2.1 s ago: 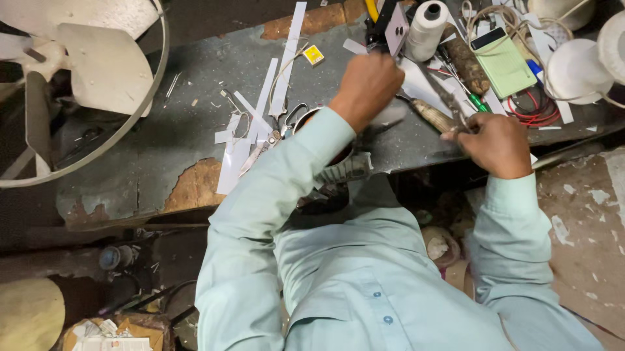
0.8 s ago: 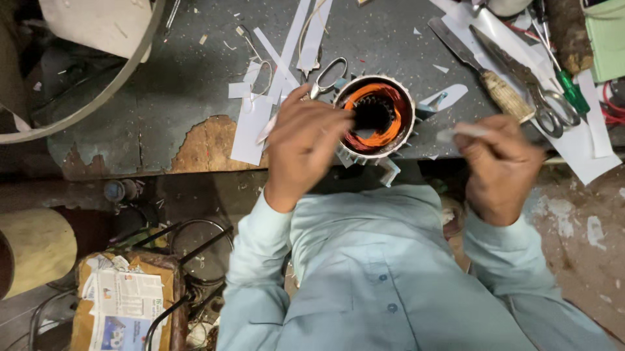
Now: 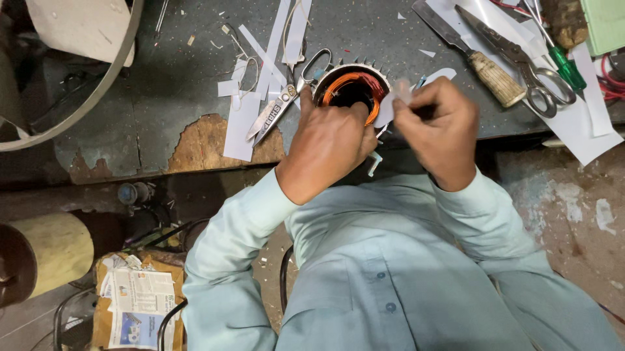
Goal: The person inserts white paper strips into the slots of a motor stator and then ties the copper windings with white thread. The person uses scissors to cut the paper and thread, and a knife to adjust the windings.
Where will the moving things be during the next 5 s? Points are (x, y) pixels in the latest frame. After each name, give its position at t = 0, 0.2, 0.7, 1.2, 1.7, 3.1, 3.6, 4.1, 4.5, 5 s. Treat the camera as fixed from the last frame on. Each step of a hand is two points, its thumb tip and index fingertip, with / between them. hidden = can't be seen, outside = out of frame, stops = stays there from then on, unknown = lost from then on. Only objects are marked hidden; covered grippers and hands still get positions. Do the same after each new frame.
motor stator with copper windings: (353, 100) (352, 103) (358, 102) (356, 104) (352, 105) (349, 99) (348, 82) (347, 87) (349, 96) (340, 102)
rounded white insulation paper piece: (393, 102) (367, 81) (369, 82) (349, 72) hidden hidden hidden hidden hidden hidden
left hand: (370, 126)/(355, 128) (354, 104)/(344, 100) (326, 93)/(321, 80) (326, 91)/(324, 74) (335, 92)/(339, 65) (334, 82)/(339, 43) (333, 80)/(341, 50) (331, 80)/(333, 52) (303, 56)/(337, 50) (380, 197)/(324, 152)
right hand: (394, 101)/(412, 111) (372, 99)/(384, 96) (376, 90)/(386, 90) (363, 85)/(364, 80) (352, 87)/(353, 64) (434, 90)/(435, 90) (371, 76)/(373, 52) (392, 83)/(404, 57) (356, 197)/(392, 134) (330, 5)/(324, 43)

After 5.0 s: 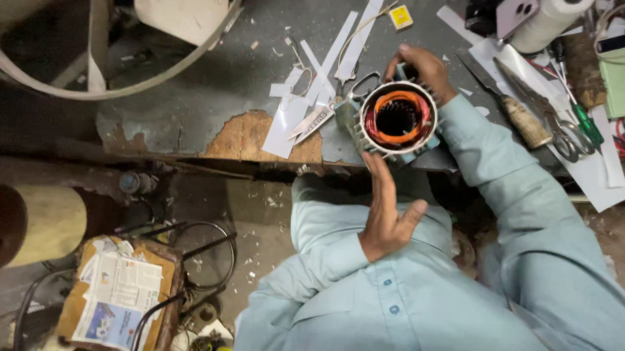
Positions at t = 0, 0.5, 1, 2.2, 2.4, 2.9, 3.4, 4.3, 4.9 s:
motor stator with copper windings: (397, 118) (399, 114) (397, 113) (422, 113) (425, 102) (413, 120) (411, 118) (399, 124) (394, 125)
rounded white insulation paper piece: (479, 111) (479, 111) (456, 145) (500, 145) (467, 126) (471, 123) (454, 130) (413, 104) (405, 97)
left hand: (423, 207)/(374, 159) (382, 184)/(388, 121) (365, 163)/(335, 81) (442, 138)/(431, 115) (479, 118)/(483, 97) (420, 143)/(407, 149) (421, 140)/(409, 142) (383, 112)/(383, 104) (389, 107)/(383, 93)
right hand: (404, 38)/(387, 69) (452, 91)/(456, 87) (447, 178)/(450, 147) (498, 139)/(519, 118) (465, 129)/(472, 126) (471, 123)/(489, 137) (452, 131)/(466, 144) (423, 117)/(430, 116) (415, 112)/(424, 101)

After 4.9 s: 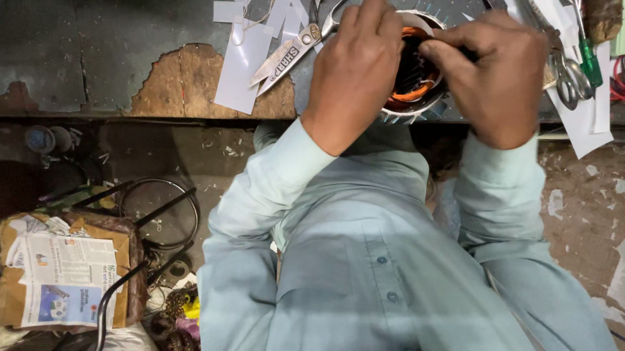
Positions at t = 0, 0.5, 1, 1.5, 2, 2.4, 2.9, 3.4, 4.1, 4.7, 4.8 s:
motor stator with copper windings: (408, 66) (410, 68) (448, 56) (448, 56) (437, 34) (426, 45) (427, 55) (409, 61) (406, 65) (403, 71) (403, 71)
left hand: (397, 38)/(391, 15) (390, 52)/(408, 16) (494, 87)/(549, 6) outside (405, 31)/outside (412, 37)/(432, 0) (391, 95)/(408, 81) (379, 93)/(392, 85) (373, 89)/(384, 83) (321, 33)/(352, 16) (266, 41)/(270, 23)
right hand: (432, 45)/(446, 29) (427, 47)/(426, 29) (586, 38)/(558, 12) (498, 59)/(495, 58) (437, 34)/(442, 5) (430, 45)/(433, 29) (446, 108)/(428, 81) (418, 99)/(421, 97) (416, 119)/(421, 103) (442, 125)/(433, 91) (470, 127)/(466, 91)

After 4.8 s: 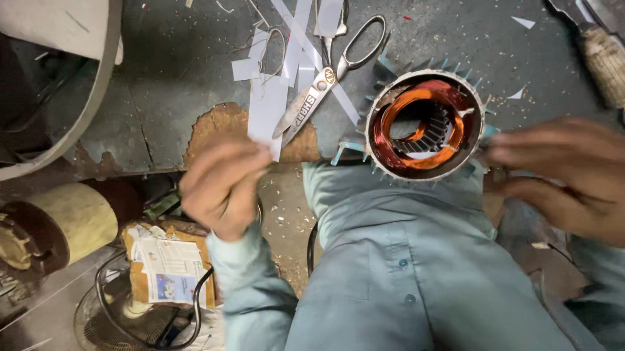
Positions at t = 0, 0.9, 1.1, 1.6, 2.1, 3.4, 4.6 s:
motor stator with copper windings: (425, 125) (423, 122) (432, 118) (452, 132) (452, 127) (443, 129) (439, 130)
left hand: (265, 153)/(264, 143) (374, 182)/(345, 122) (401, 185)/(378, 156) (428, 191)/(422, 178) (426, 179)/(405, 171) (456, 202)/(464, 165) (456, 202)/(470, 169)
right hand: (508, 188)/(500, 152) (424, 207)/(509, 150) (453, 172)/(522, 103) (463, 190)/(463, 164) (463, 181)/(470, 160) (505, 163)/(476, 144) (491, 159)/(455, 132)

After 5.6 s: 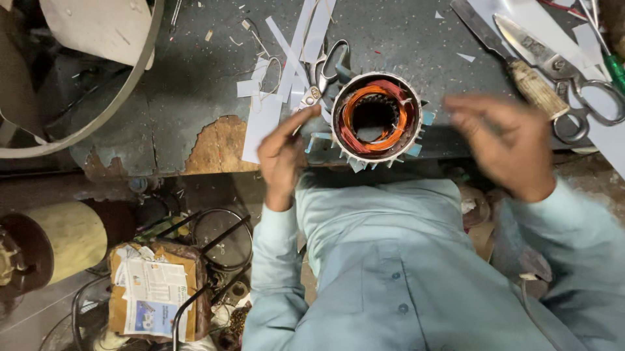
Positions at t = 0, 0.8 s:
left hand: (301, 149)/(320, 105) (361, 118)/(366, 84)
right hand: (454, 116)/(448, 102) (388, 103)/(373, 79)

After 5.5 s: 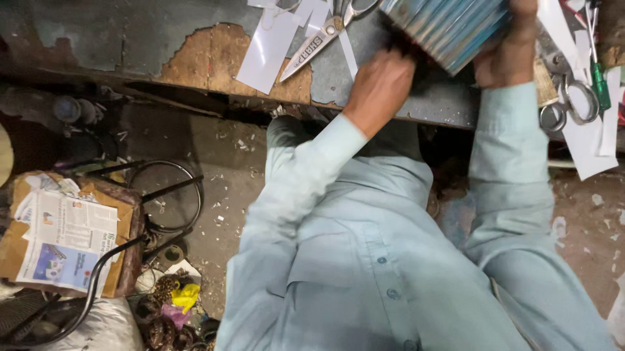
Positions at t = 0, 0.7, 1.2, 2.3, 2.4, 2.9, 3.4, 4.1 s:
motor stator with copper windings: (449, 27) (413, 44) stops
left hand: (414, 63)/(409, 71) (330, 138)/(331, 124) (352, 135)/(348, 126) (296, 233)/(316, 216) (296, 229)/(317, 210) (289, 243)/(295, 237) (310, 146)/(305, 142) (314, 46)/(313, 20)

